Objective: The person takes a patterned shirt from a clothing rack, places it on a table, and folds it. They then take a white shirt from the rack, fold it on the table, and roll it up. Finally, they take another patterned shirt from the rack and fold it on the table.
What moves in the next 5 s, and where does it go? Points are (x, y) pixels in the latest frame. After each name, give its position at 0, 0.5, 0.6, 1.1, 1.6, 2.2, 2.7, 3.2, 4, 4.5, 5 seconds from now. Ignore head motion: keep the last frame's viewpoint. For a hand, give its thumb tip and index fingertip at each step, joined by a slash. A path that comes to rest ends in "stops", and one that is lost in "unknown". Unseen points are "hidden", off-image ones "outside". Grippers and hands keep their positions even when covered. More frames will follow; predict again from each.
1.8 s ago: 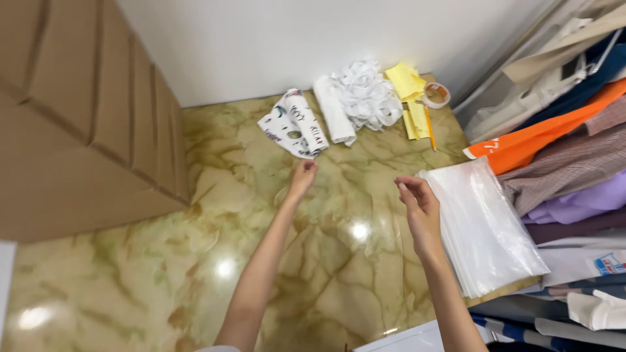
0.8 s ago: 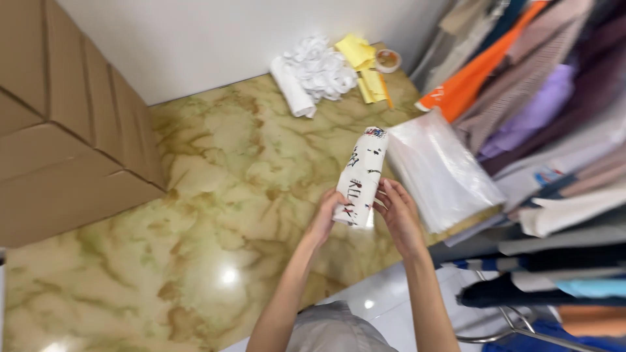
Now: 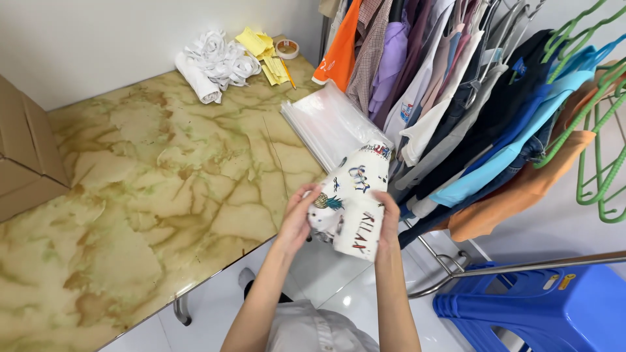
white patterned T-shirt: (354, 200) (332, 197) (328, 200) (304, 209) (337, 204) (316, 206) (314, 215) (317, 217) (334, 249) (339, 233) (346, 204)
left hand: (319, 187)/(319, 185) (290, 187)/(285, 186) (285, 185)/(280, 184) (298, 189)/(305, 186) (312, 201)/(335, 188) (322, 198)/(321, 187) (305, 194)/(322, 188) (299, 188)/(322, 187) (340, 196)/(317, 195) (320, 198)/(318, 190) (354, 226)/(345, 200)
right hand: (373, 188)/(360, 188) (374, 190)/(361, 184) (376, 191)/(363, 183) (310, 214)/(321, 182) (349, 210)/(353, 183) (325, 217)/(326, 197) (319, 225)/(323, 199) (318, 233)/(320, 206) (334, 215)/(337, 213) (371, 197)/(368, 202) (362, 200)/(365, 206)

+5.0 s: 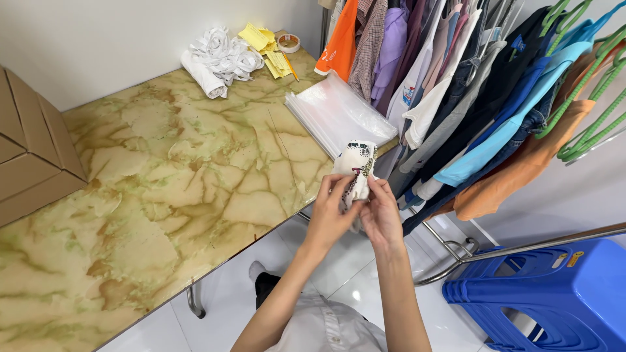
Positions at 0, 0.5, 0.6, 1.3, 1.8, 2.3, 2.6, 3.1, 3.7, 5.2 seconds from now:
white patterned T-shirt: (356, 176) (339, 217) (333, 225) (420, 236) (433, 220) (446, 203) (419, 195) (369, 179) (384, 177) (381, 190)
green plastic hanger: hidden hidden hidden outside outside outside outside outside outside (400, 168)
left hand: (364, 201)/(354, 177) (334, 174)/(343, 169) (350, 184)/(358, 180) (430, 198)/(422, 210) (448, 172)/(449, 180) (410, 122)/(407, 133) (439, 139)/(435, 146) (416, 124)/(414, 126) (409, 109)/(408, 113) (377, 105)/(380, 111)
right hand: (370, 179)/(373, 185) (387, 197)/(400, 197) (380, 196)/(399, 175) (416, 204)/(423, 198) (489, 204)/(478, 201) (571, 206)/(566, 213) (567, 153)/(577, 152) (595, 138)/(617, 122) (597, 166)/(604, 162) (418, 182)/(414, 198)

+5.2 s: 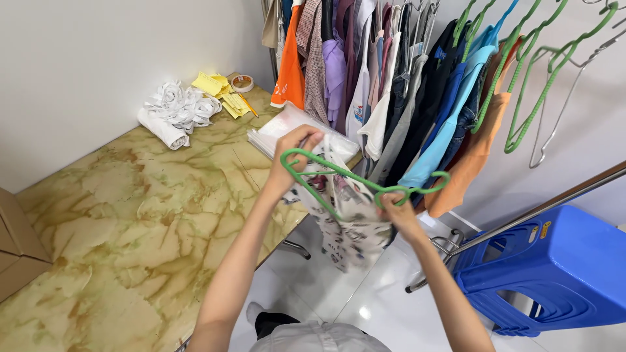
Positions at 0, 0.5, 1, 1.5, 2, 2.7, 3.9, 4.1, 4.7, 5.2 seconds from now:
white patterned T-shirt: (344, 210) (340, 226) (363, 223) (356, 225) (358, 237) (363, 221) (516, 315) (491, 292) (454, 205) (465, 187)
green plastic hanger: (357, 186) (382, 172) (389, 171) (400, 170) (392, 177) (385, 174) (503, 219) (516, 209) (544, 92) (550, 66)
left hand: (320, 135)/(324, 139) (320, 195)/(323, 192) (302, 201)/(300, 198) (295, 190)/(291, 192) (315, 207)/(312, 209) (321, 195)/(315, 192) (457, 168)/(491, 160) (454, 153)/(480, 142) (457, 141)/(463, 130) (455, 144)/(462, 133)
right hand: (378, 194)/(379, 210) (405, 162)/(416, 173) (412, 168)/(432, 181) (422, 173)/(442, 184) (402, 171)/(422, 177) (396, 164)/(410, 177) (545, 238)/(523, 226) (541, 230)/(525, 219) (493, 160)/(498, 142) (509, 126)/(511, 111)

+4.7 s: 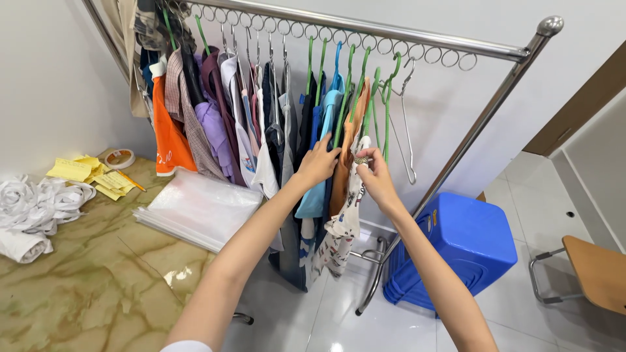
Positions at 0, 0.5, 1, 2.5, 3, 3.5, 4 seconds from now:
white patterned T-shirt: (345, 217) (354, 197) (346, 200) hidden hidden hidden hidden
white T-shirt with small holiday print: (22, 246) (22, 246) (22, 246) (22, 246) (22, 246) (7, 242) (9, 310)
green plastic hanger: (371, 112) (375, 92) (366, 89) hidden hidden hidden hidden
left hand: (336, 161)/(338, 151) (336, 163)/(339, 153) (333, 178)/(333, 163) (73, 243)/(80, 239) (34, 248)/(39, 249) (18, 256)/(30, 249) outside/(6, 308)
right hand: (361, 171)/(359, 156) (368, 140)/(365, 128) (354, 158)/(354, 141) (78, 227)/(70, 217) (66, 199)/(59, 194) (74, 216)/(71, 211) (49, 274)/(60, 271)

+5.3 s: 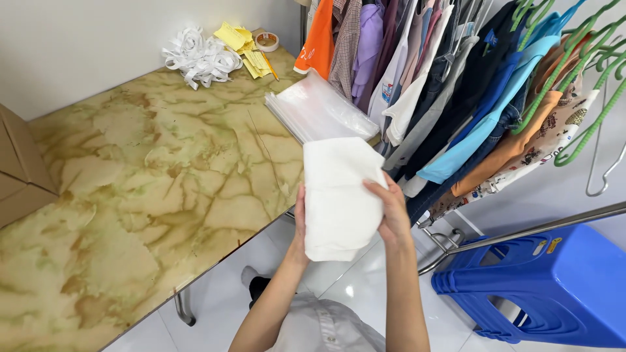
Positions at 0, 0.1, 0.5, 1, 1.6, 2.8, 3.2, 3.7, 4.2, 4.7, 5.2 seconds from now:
white T-shirt with small holiday print: (340, 198) (343, 200) (346, 202) (323, 200) (350, 205) (380, 202) (357, 208) (354, 205) (377, 217) (392, 218) (377, 207)
left hand: (310, 181)/(341, 175) (297, 182)/(323, 175) (285, 187)/(309, 178) (280, 193)/(295, 193) (343, 181)/(349, 182) (372, 203)/(360, 185) (364, 190)/(348, 179) (361, 192)/(364, 186) (386, 206)/(390, 200) (352, 156)/(358, 153) (390, 159)/(393, 160)
right hand: (363, 179)/(367, 164) (379, 182)/(384, 169) (394, 184)/(406, 175) (387, 179)/(396, 175) (370, 178)/(371, 177) (391, 176)/(368, 167) (406, 179)/(374, 163) (360, 191)/(372, 167) (398, 185)/(392, 186) (459, 198)/(460, 192) (558, 149)/(578, 140)

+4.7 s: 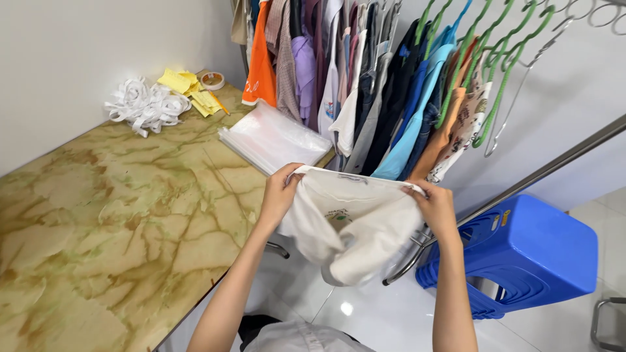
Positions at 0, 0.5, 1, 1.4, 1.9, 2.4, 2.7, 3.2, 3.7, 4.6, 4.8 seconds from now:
white T-shirt with small holiday print: (350, 220) (332, 212) (303, 213) (309, 208) (308, 206) (306, 220) (308, 225) (290, 240) (299, 230) (351, 231) (344, 236)
green plastic hanger: (505, 78) (505, 78) (512, 80) (528, 64) (524, 98) (458, 144) (420, 125) (422, 157) (338, 181) (360, 186) (353, 181)
left hand: (302, 170)/(307, 166) (334, 166)/(338, 167) (313, 143)/(319, 143) (319, 140)/(323, 139) (322, 144)/(327, 144) (322, 156)/(326, 154) (331, 181)/(330, 180) (318, 186)/(316, 192) (256, 163)/(268, 153) (276, 200)/(276, 194) (287, 199)/(288, 174)
right hand: (404, 189)/(403, 184) (470, 132)/(482, 122) (492, 114)/(490, 120) (497, 116)/(491, 126) (481, 158)/(478, 161) (475, 158)/(464, 156) (454, 154)/(423, 148) (412, 174)/(389, 176) (366, 185)/(363, 182) (372, 188)/(384, 191) (372, 175)/(384, 188)

